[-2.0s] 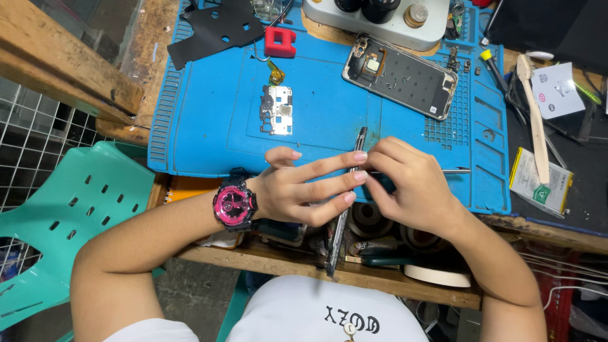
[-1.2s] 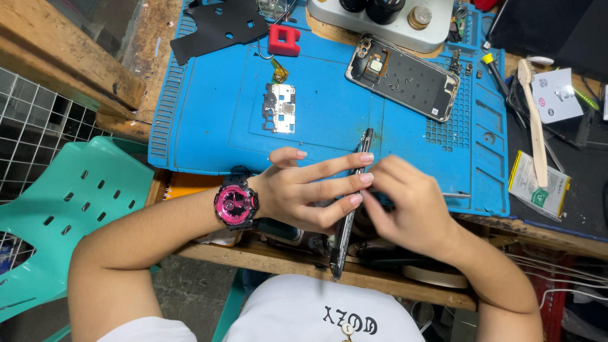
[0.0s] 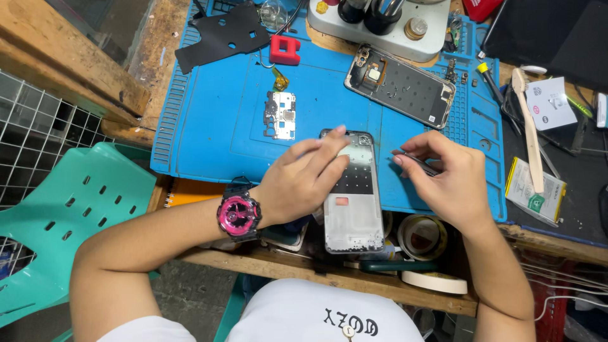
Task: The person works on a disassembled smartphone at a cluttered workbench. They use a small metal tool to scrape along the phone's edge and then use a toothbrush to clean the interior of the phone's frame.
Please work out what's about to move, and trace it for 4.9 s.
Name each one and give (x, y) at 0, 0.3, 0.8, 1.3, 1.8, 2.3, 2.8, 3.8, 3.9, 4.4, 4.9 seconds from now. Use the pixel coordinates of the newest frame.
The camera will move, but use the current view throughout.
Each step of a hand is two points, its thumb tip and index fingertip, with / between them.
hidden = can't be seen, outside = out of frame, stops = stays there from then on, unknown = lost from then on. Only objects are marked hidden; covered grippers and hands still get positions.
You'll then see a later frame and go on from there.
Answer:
silver and black phone frame: (351, 192) (349, 195) (348, 191) (365, 191) (367, 177) (373, 181) (371, 169) (367, 166) stops
slim metal craft knife: (432, 169) (435, 169) (433, 165) (438, 167) (451, 161) (438, 167) (415, 149) (402, 133) stops
left hand: (338, 183)/(344, 154) (324, 240)/(355, 134) (347, 276)/(387, 217) (349, 211)/(381, 202) (351, 204)/(389, 194) (357, 242)/(368, 201) (356, 226)/(362, 202) (347, 216)/(357, 194) stops
right hand: (399, 159)/(406, 150) (403, 156)/(414, 148) (400, 154)/(412, 148) (409, 153)/(414, 145) (421, 143)/(428, 138) (407, 153)/(412, 146) (382, 146)/(379, 135) (359, 134)/(357, 126) stops

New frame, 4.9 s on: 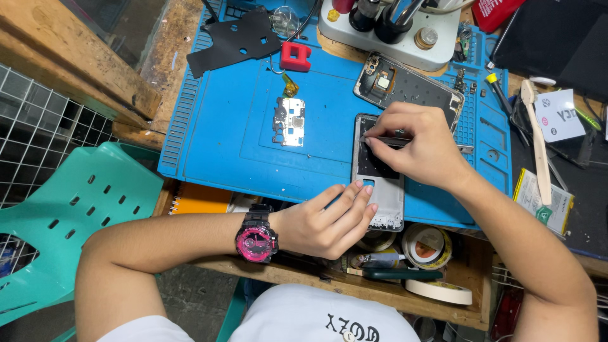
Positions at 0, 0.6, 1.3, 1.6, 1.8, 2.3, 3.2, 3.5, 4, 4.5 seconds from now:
slim metal craft knife: (416, 144) (417, 144) (415, 174) (421, 151) (415, 149) (414, 172) (414, 147) (416, 164) (413, 153) (413, 189)
left hand: (357, 223)/(369, 201) (367, 238)/(365, 189) (367, 233)/(352, 159) (369, 238)/(354, 160) (368, 233)/(354, 161) stops
right hand: (372, 142)/(371, 133) (371, 143)/(372, 135) (367, 181)/(364, 169) (374, 148)/(375, 140) (369, 147)/(370, 139) (364, 173)/(365, 163) (367, 147)/(368, 139) (368, 165)/(366, 156) (367, 151)/(368, 144) (366, 192)/(363, 182)

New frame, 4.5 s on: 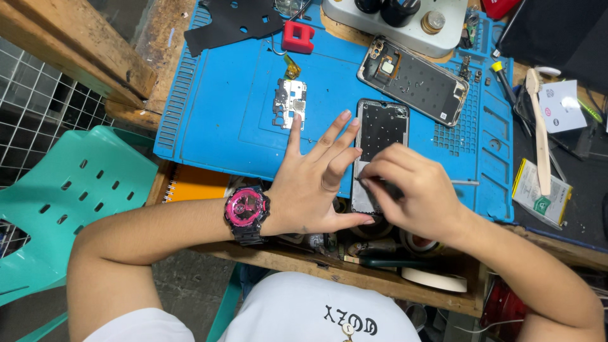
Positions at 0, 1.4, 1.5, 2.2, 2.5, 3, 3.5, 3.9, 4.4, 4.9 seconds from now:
slim metal craft knife: (419, 180) (419, 182) (418, 174) (417, 174) (417, 171) (415, 172) (490, 157) (475, 168) (477, 191) (506, 214)
right hand: (370, 183)/(368, 172) (372, 186)/(368, 174) (370, 173)/(370, 163) (370, 176)/(367, 167) (370, 170)/(368, 161) (369, 174)/(366, 166) (436, 133)/(441, 130) (437, 155)/(433, 147) (444, 175)/(435, 165) (464, 195)/(458, 185)

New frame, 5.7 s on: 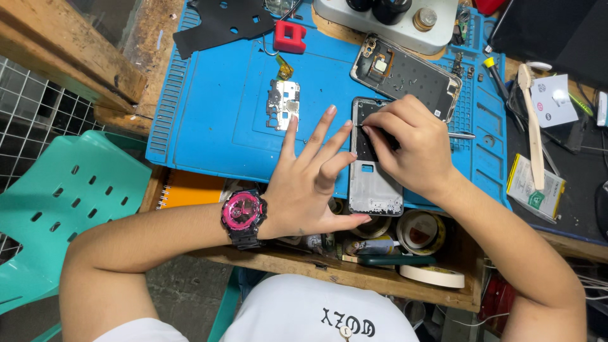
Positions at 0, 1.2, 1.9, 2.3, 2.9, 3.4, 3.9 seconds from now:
silver and black phone frame: (376, 157) (379, 165) (375, 156) (393, 132) (391, 130) (389, 131) (385, 130)
slim metal craft knife: (418, 130) (499, 156) stops
cream toothbrush: (534, 126) (531, 121) (584, 138) (490, 178) (435, 164) (426, 162) (481, 169)
left hand: (367, 218)/(352, 155) (360, 251)/(390, 175) (343, 124)/(428, 129) (339, 154)/(389, 90) (342, 158)/(380, 97) (342, 158)/(377, 99) (339, 159)/(373, 97)
right hand: (368, 129)/(369, 123) (507, 124)/(520, 117) (568, 142)/(582, 115) (471, 183)/(462, 159) (428, 172)/(400, 155) (416, 170)/(390, 153) (460, 170)/(442, 162)

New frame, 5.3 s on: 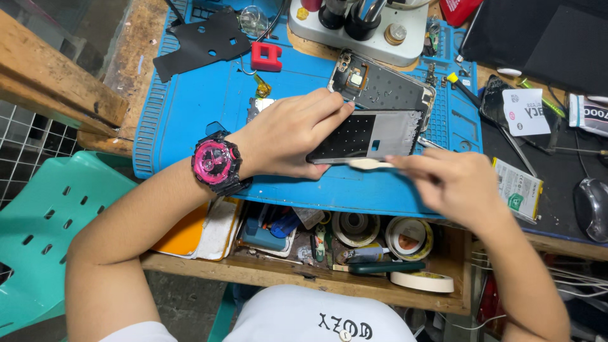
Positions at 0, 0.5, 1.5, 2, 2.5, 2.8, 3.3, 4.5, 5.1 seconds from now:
silver and black phone frame: (364, 136) (360, 135) (360, 137) (356, 138) (360, 142) (368, 148) (373, 141) (377, 117) (414, 90)
cream toothbrush: (423, 166) (427, 170) (429, 136) (465, 138) (449, 150) (450, 142) (449, 145) (448, 133) (449, 134)
left hand: (321, 164)/(348, 106) (324, 169)/(344, 105) (321, 167)/(346, 106) (317, 170)/(339, 108) (310, 152)/(353, 116) (350, 127)/(365, 113) (330, 123)/(370, 102) (365, 137)/(327, 111) (366, 131)/(367, 109)
right hand: (406, 172)/(390, 163) (415, 174)/(400, 165) (409, 127)/(427, 143) (435, 138)/(453, 141) (416, 167)/(455, 152) (410, 156)/(447, 146) (408, 161)/(447, 153) (417, 135)/(417, 129) (405, 136)/(413, 124)

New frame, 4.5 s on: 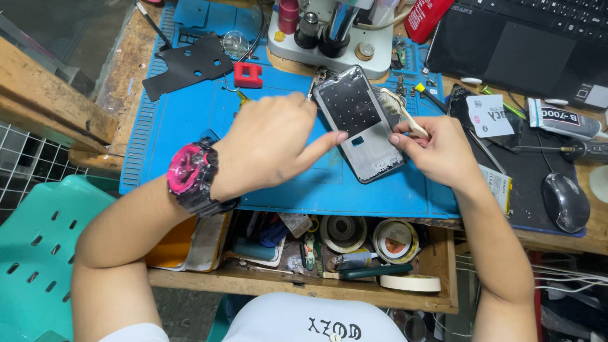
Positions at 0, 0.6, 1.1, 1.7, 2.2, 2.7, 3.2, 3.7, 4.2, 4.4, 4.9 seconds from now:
silver and black phone frame: (358, 124) (385, 95) (360, 102) (350, 119) (341, 130) stops
cream toothbrush: (424, 136) (421, 134) (378, 131) (436, 99) (422, 115) (425, 116) (420, 118) (422, 118) (404, 126) (411, 119) (425, 113)
left hand: (342, 139)/(308, 118) (343, 133)/(342, 114) (327, 128)/(334, 112) (326, 122)/(334, 110) (327, 137)/(329, 112) (327, 135)/(329, 114) (326, 136)/(328, 113) (326, 134)/(326, 116) stops
right hand: (396, 139)/(396, 133) (382, 139)/(389, 127) (355, 143)/(372, 134) (409, 112)/(433, 105) (389, 131)/(414, 124) (390, 131)/(420, 125) (385, 134)/(411, 127) (389, 134)/(411, 126) (374, 143)/(395, 134) (380, 136)/(402, 127) (391, 127)/(413, 119)

